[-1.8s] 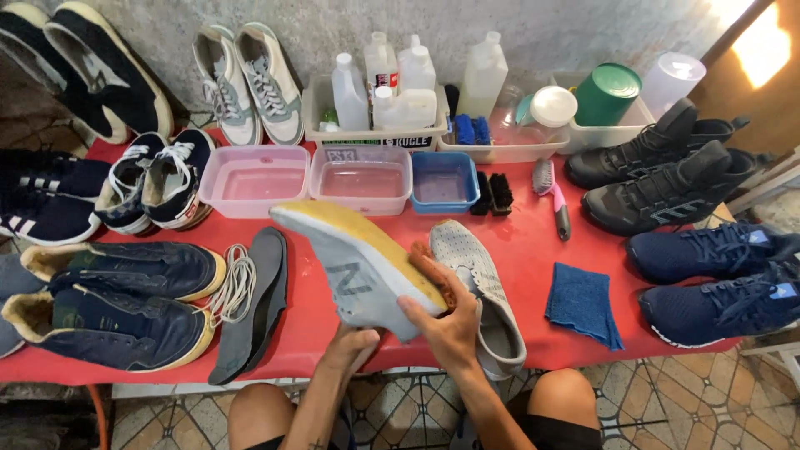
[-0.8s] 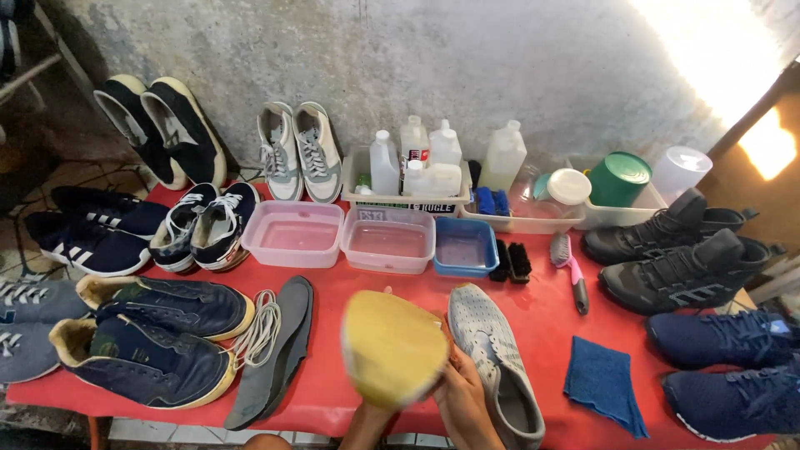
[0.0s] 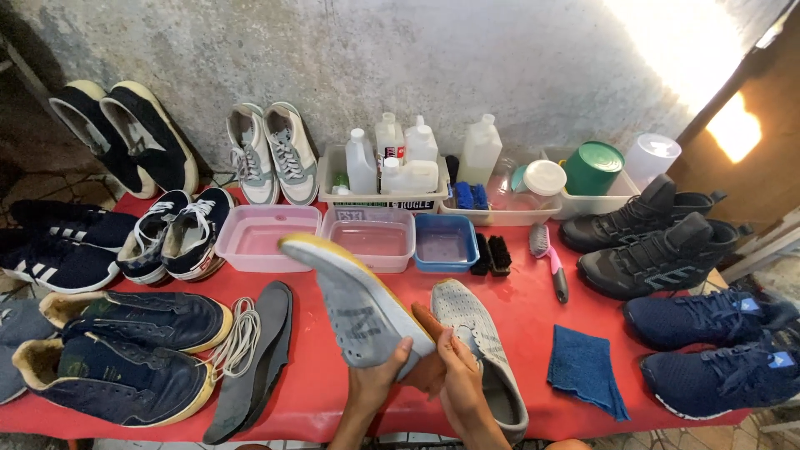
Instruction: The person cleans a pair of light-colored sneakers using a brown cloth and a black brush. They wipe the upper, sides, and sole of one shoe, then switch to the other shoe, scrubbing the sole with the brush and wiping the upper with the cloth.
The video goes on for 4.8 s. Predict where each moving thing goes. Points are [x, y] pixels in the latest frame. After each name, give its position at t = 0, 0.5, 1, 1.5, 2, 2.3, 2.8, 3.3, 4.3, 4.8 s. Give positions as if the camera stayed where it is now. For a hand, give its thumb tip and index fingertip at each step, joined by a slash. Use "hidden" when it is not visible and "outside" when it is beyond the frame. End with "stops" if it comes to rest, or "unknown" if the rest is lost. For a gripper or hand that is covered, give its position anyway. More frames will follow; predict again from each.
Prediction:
light gray sneaker with yellow sole: [359, 306] [344, 303] [377, 324] [401, 348] [428, 396] [428, 405] [407, 380] [360, 311] [344, 306] [373, 326]
brown cloth: [429, 350] [427, 344] [504, 326] [465, 350] [507, 334] [514, 346] [456, 330] [374, 409] [399, 390] [473, 317]
left hand: [406, 342]/[389, 322] [386, 336]/[351, 309] [368, 361]/[379, 330] [376, 398]/[388, 390] [403, 435]/[417, 403] [403, 441]/[426, 406] [409, 390]/[417, 365] [356, 328]/[368, 323] [350, 332]/[337, 304] [382, 364]/[368, 329]
right hand: [445, 326]/[417, 310] [476, 329]/[436, 315] [527, 329]/[512, 306] [478, 322]/[460, 311] [538, 315]/[494, 308] [557, 328]/[492, 333] [459, 358]/[428, 324] [385, 409]/[389, 416] [423, 350]/[402, 347] [516, 319]/[491, 305]

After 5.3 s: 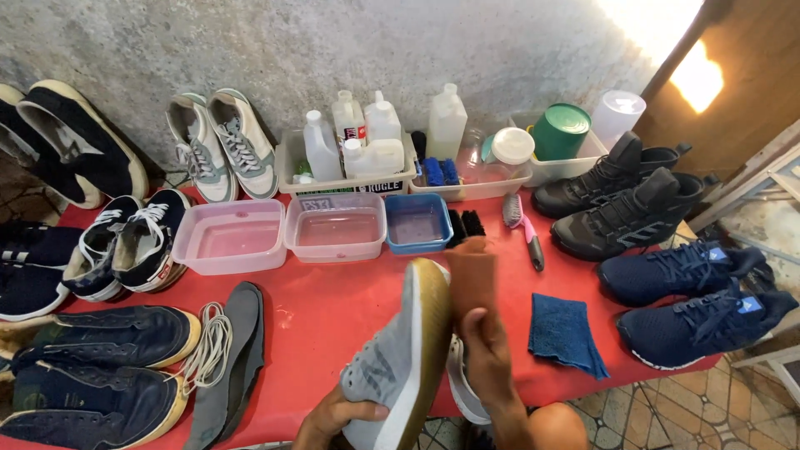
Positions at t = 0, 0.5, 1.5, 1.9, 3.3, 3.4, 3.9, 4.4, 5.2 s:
light gray sneaker with yellow sole: [402, 360] [397, 364] [303, 313] [262, 317] [376, 331] [389, 338] [399, 349] [342, 321] [318, 322]
brown cloth: [471, 281] [451, 284] [364, 335] [348, 350] [408, 321] [431, 318] [433, 284] [383, 330] [356, 321]
left hand: [382, 412]/[395, 379] [389, 408]/[391, 358] [296, 342]/[293, 327] [274, 347]/[270, 348] [360, 384]/[373, 360] [367, 387]/[382, 361] [377, 383]/[390, 361] [343, 375]/[345, 349] [324, 355]/[330, 355]
right hand: [477, 309]/[461, 295] [456, 309]/[440, 312] [361, 374]/[349, 339] [339, 393]/[348, 338] [429, 347]/[407, 313] [461, 338]/[429, 355] [443, 334]/[432, 278] [397, 340]/[372, 315] [357, 378]/[354, 315]

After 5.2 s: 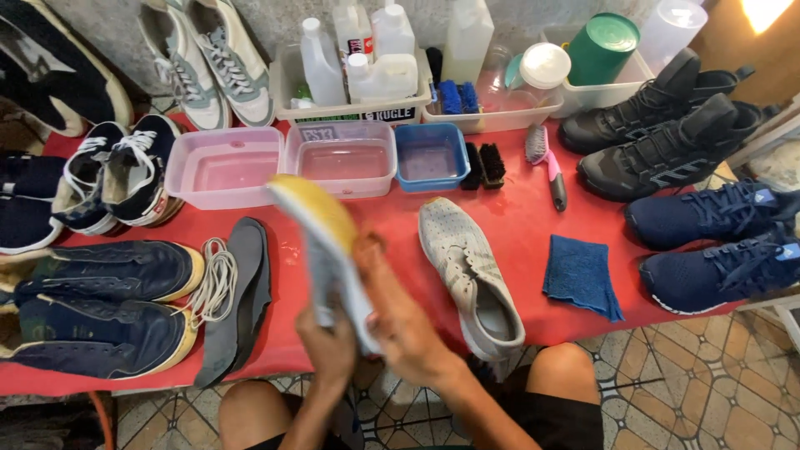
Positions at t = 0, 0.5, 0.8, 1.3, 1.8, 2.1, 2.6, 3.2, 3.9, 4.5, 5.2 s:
light gray sneaker with yellow sole: [329, 256] [241, 248] [339, 249] [284, 244] [312, 278] [313, 279] [306, 292] stops
light gray sneaker with yellow sole: [470, 278] [470, 278] [470, 278] [470, 278] [470, 278] [470, 278] [470, 281] [437, 264] [372, 252] [367, 257] [405, 290]
brown cloth: [370, 256] [387, 334] [380, 261] [364, 348] [510, 237] [551, 234] [558, 238] [555, 234] [402, 293] [417, 273] [435, 240]
left hand: [336, 289]/[342, 290] [253, 280]/[241, 274] [330, 280]/[340, 285] [285, 266]/[284, 263] [310, 306]/[310, 264] [331, 288]/[312, 252] [480, 319]/[444, 302] [400, 303]/[408, 285] [346, 292]/[344, 272] [371, 296]/[335, 228] [421, 331]/[389, 247]
right hand: [372, 315]/[368, 250] [398, 287]/[374, 297] [388, 297]/[389, 240] [368, 316]/[355, 324] [578, 229]/[529, 201] [599, 227]/[567, 204] [595, 228]/[583, 208] [585, 228]/[587, 225] [396, 292]/[385, 280] [410, 288]/[399, 251] [437, 271]/[443, 214]

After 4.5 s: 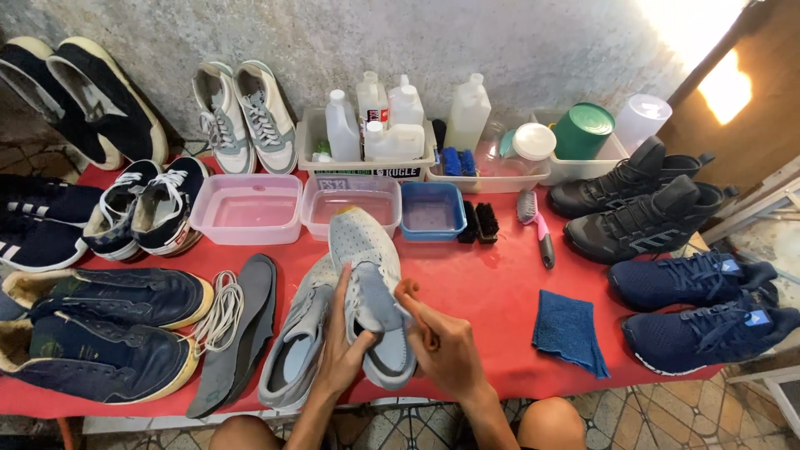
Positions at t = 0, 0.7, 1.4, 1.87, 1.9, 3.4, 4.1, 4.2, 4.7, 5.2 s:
light gray sneaker with yellow sole: [372, 294] [405, 327] [415, 327] [395, 321] [397, 323] [410, 317] [407, 322] [410, 317] [415, 312] [419, 315]
brown cloth: [416, 312] [434, 284] [463, 275] [433, 327] [440, 324] [494, 280] [463, 302] [487, 293] [417, 323] [521, 283]
left hand: [374, 330]/[345, 266] [417, 367]/[393, 287] [418, 367]/[387, 280] [398, 338]/[385, 277] [399, 341]/[392, 280] [399, 355]/[382, 294] [395, 360]/[382, 294] [395, 358]/[380, 294] [394, 350]/[376, 288] [397, 359]/[393, 309]
right hand: [408, 326]/[402, 291] [434, 314]/[442, 261] [462, 306]/[449, 300] [453, 298]/[435, 292] [464, 294]/[447, 289] [485, 304]/[475, 276] [499, 294]/[478, 296] [510, 293]/[497, 282] [410, 342]/[396, 312] [520, 290]/[520, 263]

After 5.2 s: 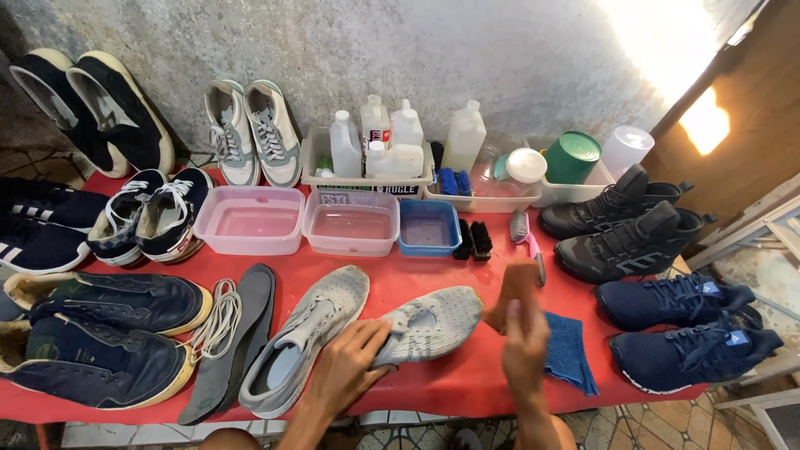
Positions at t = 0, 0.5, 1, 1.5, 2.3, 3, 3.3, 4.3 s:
light gray sneaker with yellow sole: [415, 328] [416, 324] [409, 328] [422, 334] [427, 338] [436, 334] [423, 324] [420, 319]
brown cloth: [514, 297] [437, 311] [490, 291] [482, 310] [491, 293] [415, 321] [504, 288] [498, 297]
left hand: [392, 371]/[390, 321] [404, 373]/[396, 327] [388, 360]/[363, 302] [391, 357]/[387, 319] [388, 349]/[390, 324] [397, 360]/[386, 324] [400, 351]/[385, 321] [392, 346]/[379, 344]
right hand: [513, 304]/[513, 278] [411, 329]/[401, 303] [522, 290]/[512, 288] [451, 309]/[440, 313] [522, 294]/[512, 294] [439, 318]/[435, 326] [521, 298]/[510, 299] [515, 302]/[505, 295]

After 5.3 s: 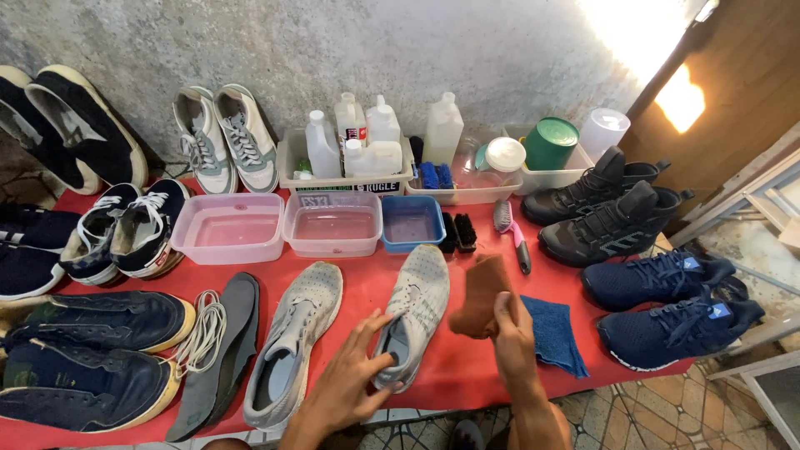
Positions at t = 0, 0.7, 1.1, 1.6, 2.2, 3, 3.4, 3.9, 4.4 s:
light gray sneaker with yellow sole: [411, 315] [415, 323] [395, 334] [398, 327] [395, 329] [396, 329] [405, 331] [393, 323] [396, 320]
brown cloth: [482, 297] [420, 355] [464, 340] [463, 392] [497, 364] [486, 350] [521, 339] [472, 303] [430, 323]
left hand: [404, 388]/[388, 375] [410, 383]/[401, 382] [435, 394]/[421, 390] [450, 371]/[434, 364] [391, 354]/[411, 337] [448, 349]/[438, 335] [439, 374]/[412, 304] [386, 349]/[406, 305] [399, 330]/[402, 297]
right hand: [500, 296]/[498, 306] [428, 381]/[420, 356] [469, 351]/[454, 346] [492, 367]/[469, 354] [507, 366]/[510, 341] [472, 365]/[465, 347] [535, 344]/[529, 337] [471, 316]/[464, 314] [413, 342]/[409, 341]

